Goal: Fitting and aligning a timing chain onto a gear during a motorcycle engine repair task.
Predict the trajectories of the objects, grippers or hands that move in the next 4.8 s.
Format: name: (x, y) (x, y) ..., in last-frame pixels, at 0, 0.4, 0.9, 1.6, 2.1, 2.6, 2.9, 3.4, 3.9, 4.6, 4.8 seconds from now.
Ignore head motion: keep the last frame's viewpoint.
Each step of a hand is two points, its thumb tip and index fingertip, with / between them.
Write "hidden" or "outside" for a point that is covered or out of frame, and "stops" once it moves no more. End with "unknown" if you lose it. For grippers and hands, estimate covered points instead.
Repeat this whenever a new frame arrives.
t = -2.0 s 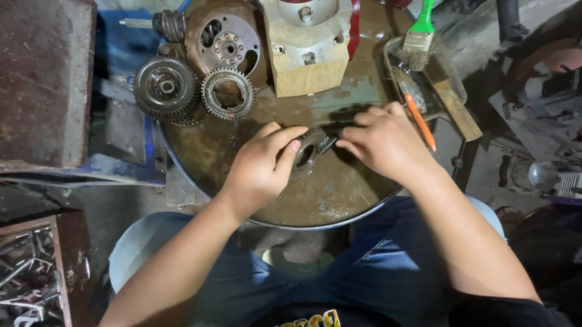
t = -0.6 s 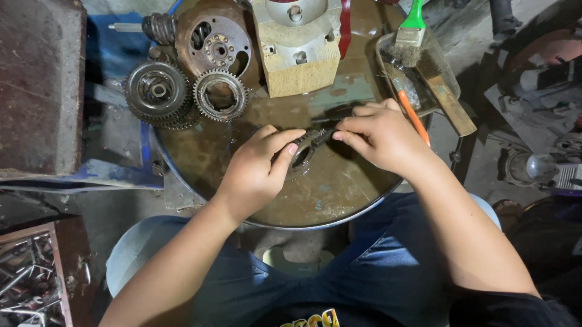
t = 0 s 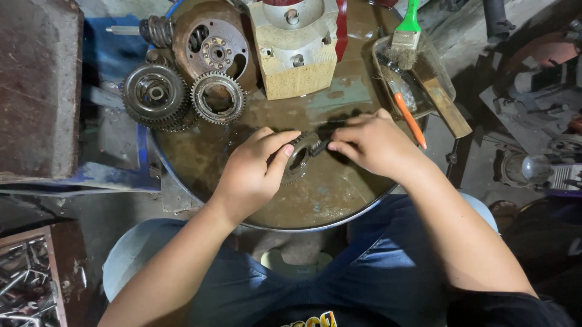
small black cleaning brush: (326, 144) (324, 149) (316, 160) (320, 161) (329, 148) (327, 146) (321, 154) (319, 155) (324, 145) (316, 159) (324, 144)
right hand: (330, 148)/(337, 148) (326, 154)/(334, 151) (319, 164)/(322, 160) (325, 183)/(330, 160) (343, 150)/(342, 148) (334, 152)/(339, 146) (324, 159)/(328, 153) (322, 162)/(331, 156) (327, 149)/(333, 142) (320, 165)/(321, 160) (330, 148)/(335, 142)

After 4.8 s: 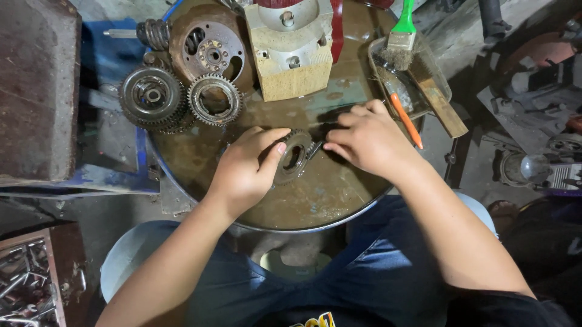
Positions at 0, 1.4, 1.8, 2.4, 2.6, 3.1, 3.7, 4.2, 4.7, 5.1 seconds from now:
small black cleaning brush: (320, 145) (322, 145) (324, 138) (325, 141) (323, 144) (316, 156) (309, 166) (312, 159) (317, 155) (310, 163)
left hand: (281, 142)/(288, 132) (284, 144)/(292, 133) (283, 145)/(292, 133) (288, 148)/(295, 136) (288, 149)/(295, 136) (284, 146)/(290, 135) (281, 145)/(288, 133) (280, 142)/(283, 130) (285, 149)/(288, 134) (292, 154)/(295, 137)
right hand: (326, 149)/(332, 143) (329, 148)/(335, 143) (328, 141)/(340, 140) (330, 142)/(337, 140) (329, 146)/(336, 143) (320, 159)/(326, 154) (312, 172)/(312, 167) (316, 163)/(318, 157) (322, 159)/(329, 154) (319, 163)/(324, 159)

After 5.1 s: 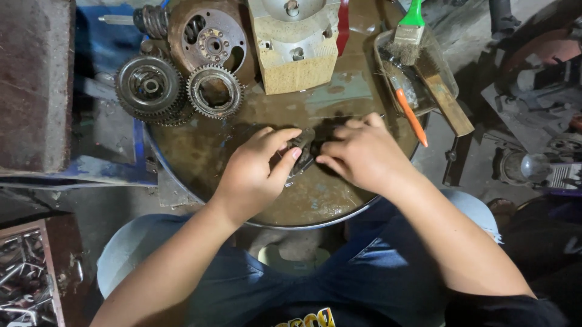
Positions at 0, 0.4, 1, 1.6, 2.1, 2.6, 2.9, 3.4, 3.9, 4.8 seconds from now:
small black cleaning brush: (313, 159) (315, 152) (313, 157) (314, 147) (311, 152) (309, 158) (311, 151) (309, 158) (310, 160) (316, 141)
right hand: (322, 159)/(327, 155) (325, 155)/(328, 149) (323, 158)/(327, 157) (324, 154)/(327, 150) (319, 158)/(324, 155) (317, 163)/(323, 163) (319, 159)/(323, 156) (317, 164)/(321, 163) (320, 162)/(325, 162) (326, 148)/(334, 147)

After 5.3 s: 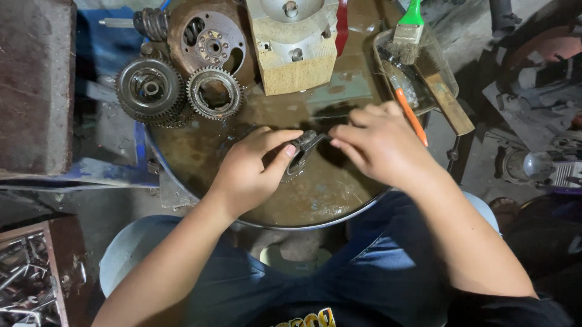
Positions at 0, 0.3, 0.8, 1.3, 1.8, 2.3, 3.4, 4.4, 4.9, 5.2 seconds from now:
steel ring gear with splined bore: (299, 154) (298, 154) (295, 153) (290, 151) (294, 151) (294, 150) (294, 150) (283, 117) stops
small black cleaning brush: (324, 136) (315, 144) (299, 165) (295, 164) (296, 165) (291, 168) (298, 169) (319, 131) (313, 137) (322, 122)
left hand: (291, 144)/(300, 131) (292, 145)/(300, 132) (289, 142)/(298, 129) (282, 141)/(286, 129) (284, 142)/(289, 130) (281, 140)/(288, 128) (283, 140)/(283, 132) (251, 116)/(252, 111) stops
right hand: (332, 145)/(343, 144) (323, 154)/(331, 154) (304, 170)/(318, 170) (299, 166)/(316, 166) (302, 172)/(316, 168) (296, 175)/(309, 169) (306, 175)/(314, 169) (322, 146)/(336, 144) (316, 150)/(330, 151) (326, 137)/(340, 137)

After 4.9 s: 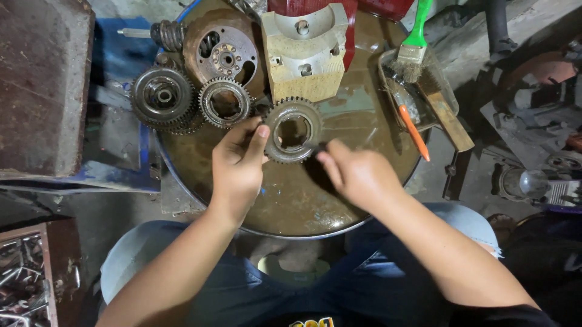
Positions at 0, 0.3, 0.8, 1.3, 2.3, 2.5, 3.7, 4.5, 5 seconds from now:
steel ring gear with splined bore: (292, 130) (292, 127) (291, 127) (289, 131) (289, 132) (291, 134) (281, 125) (297, 139) (299, 141)
small black cleaning brush: (319, 148) (329, 135) (324, 140) (313, 155) (320, 147) (322, 146) (312, 154) (321, 154) (318, 160)
left hand: (263, 127)/(264, 121) (262, 126)/(263, 120) (256, 126)/(262, 121) (257, 128)/(262, 123) (258, 126)/(261, 123) (259, 128)/(262, 124) (249, 124)/(258, 122) (266, 133)/(271, 127) (268, 134)/(273, 128)
right hand: (322, 161)/(335, 163) (332, 149)/(345, 150) (326, 154)/(341, 157) (317, 168)/(330, 168) (323, 160)/(337, 161) (326, 158)/(338, 160) (324, 159)/(326, 158) (323, 161)/(343, 162) (319, 167)/(337, 165)

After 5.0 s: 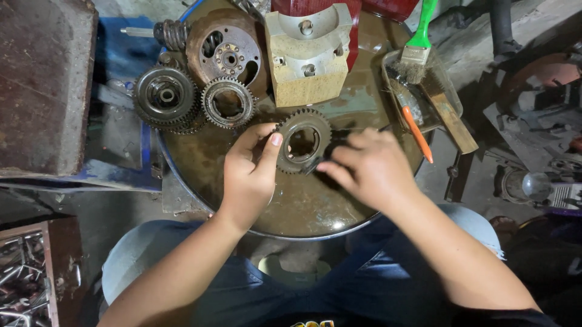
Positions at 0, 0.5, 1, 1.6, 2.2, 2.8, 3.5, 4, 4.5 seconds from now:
steel ring gear with splined bore: (302, 142) (302, 143) (301, 144) (300, 142) (292, 135) (301, 145) (307, 150) (303, 150) (302, 147)
small black cleaning brush: (320, 161) (318, 164) (322, 161) (331, 149) (327, 137) (328, 152) (325, 168) (320, 171) (326, 150)
left hand: (271, 135)/(275, 128) (273, 135)/(278, 129) (270, 135)/(277, 131) (271, 132)/(274, 129) (261, 128)/(266, 125) (269, 134)/(275, 132) (272, 139)/(281, 138) stops
right hand: (322, 168)/(339, 166) (319, 171)/(337, 168) (325, 167)/(341, 162) (337, 155)/(345, 148) (338, 148)/(342, 146) (342, 143)/(358, 158) (329, 161)/(353, 170) (326, 159)/(349, 168) (331, 149)/(357, 157)

